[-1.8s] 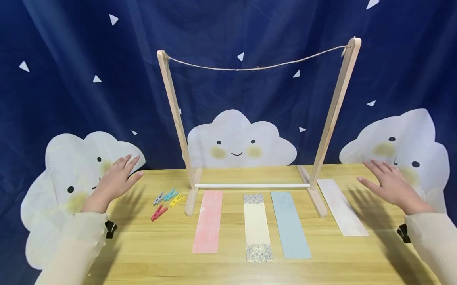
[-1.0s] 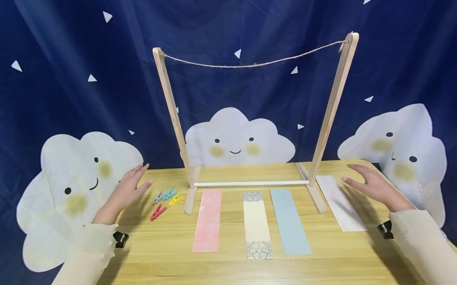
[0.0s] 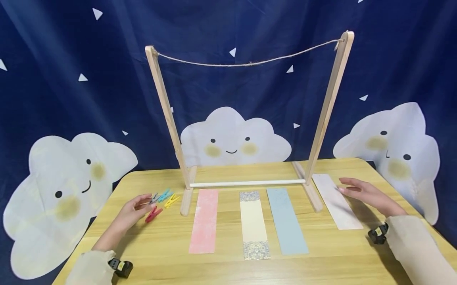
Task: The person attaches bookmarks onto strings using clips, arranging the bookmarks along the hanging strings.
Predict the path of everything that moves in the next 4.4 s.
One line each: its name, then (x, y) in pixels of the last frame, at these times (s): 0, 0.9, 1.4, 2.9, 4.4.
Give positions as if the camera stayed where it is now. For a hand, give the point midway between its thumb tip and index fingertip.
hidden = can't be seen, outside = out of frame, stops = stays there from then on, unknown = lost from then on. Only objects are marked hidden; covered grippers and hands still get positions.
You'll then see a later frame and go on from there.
pale pinkish-white bookmark: (337, 201) (336, 202) (337, 202) (355, 181) (316, 143)
red clothespin: (154, 215) (153, 213) (157, 211) (157, 207) (191, 152)
left hand: (150, 200) (156, 209) (160, 211) (156, 199) (191, 141)
right hand: (342, 185) (337, 194) (336, 196) (365, 175) (329, 143)

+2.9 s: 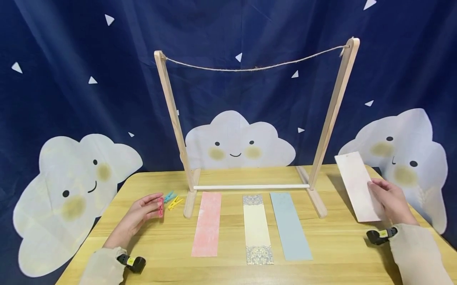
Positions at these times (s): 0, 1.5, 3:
pale pinkish-white bookmark: (360, 187) (320, 147) hidden
red clothespin: (161, 208) (196, 154) hidden
left hand: (160, 201) (195, 144) unknown
right hand: (371, 181) (333, 148) unknown

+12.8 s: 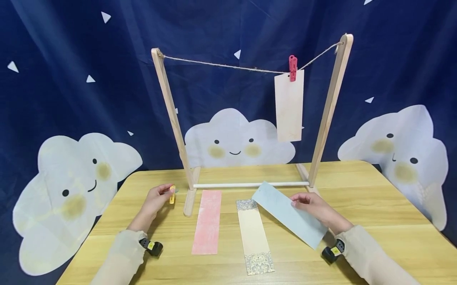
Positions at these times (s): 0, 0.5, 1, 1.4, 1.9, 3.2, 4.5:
light blue bookmark: (290, 215) (283, 207) (270, 194) (264, 188) (261, 172) (258, 134) (257, 120)
yellow clothespin: (172, 195) (171, 190) (177, 178) (190, 166) (205, 149) (233, 90) (249, 55)
left hand: (171, 188) (170, 183) (177, 171) (190, 159) (206, 141) (234, 79) (249, 41)
right hand: (290, 204) (286, 197) (276, 188) (271, 184) (270, 169) (268, 135) (267, 121)

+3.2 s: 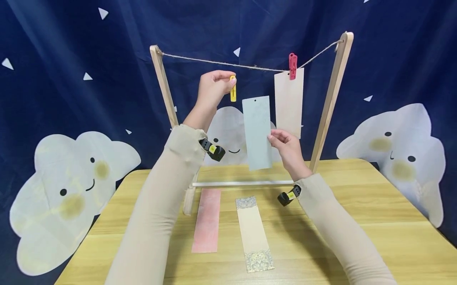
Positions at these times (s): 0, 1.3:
light blue bookmark: (257, 133) (256, 119)
yellow clothespin: (233, 89) (249, 53)
left hand: (234, 77) (248, 39)
right hand: (267, 133) (267, 120)

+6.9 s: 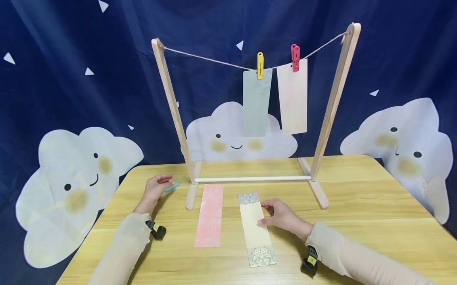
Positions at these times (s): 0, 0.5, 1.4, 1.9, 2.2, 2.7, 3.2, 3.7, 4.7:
cream bookmark with patterned ends: (256, 228) (251, 228) (249, 228) (251, 229) (253, 227) (253, 222) (253, 211) (244, 197) (233, 156)
turquoise clothespin: (171, 188) (173, 186) (177, 182) (173, 183) (168, 184) (171, 183) (181, 180) (192, 163) (207, 117)
left hand: (171, 179) (174, 181) (178, 183) (172, 172) (168, 173) (171, 173) (183, 171) (194, 154) (209, 108)
right hand: (259, 216) (252, 219) (256, 225) (255, 223) (256, 221) (256, 213) (256, 203) (249, 191) (245, 158)

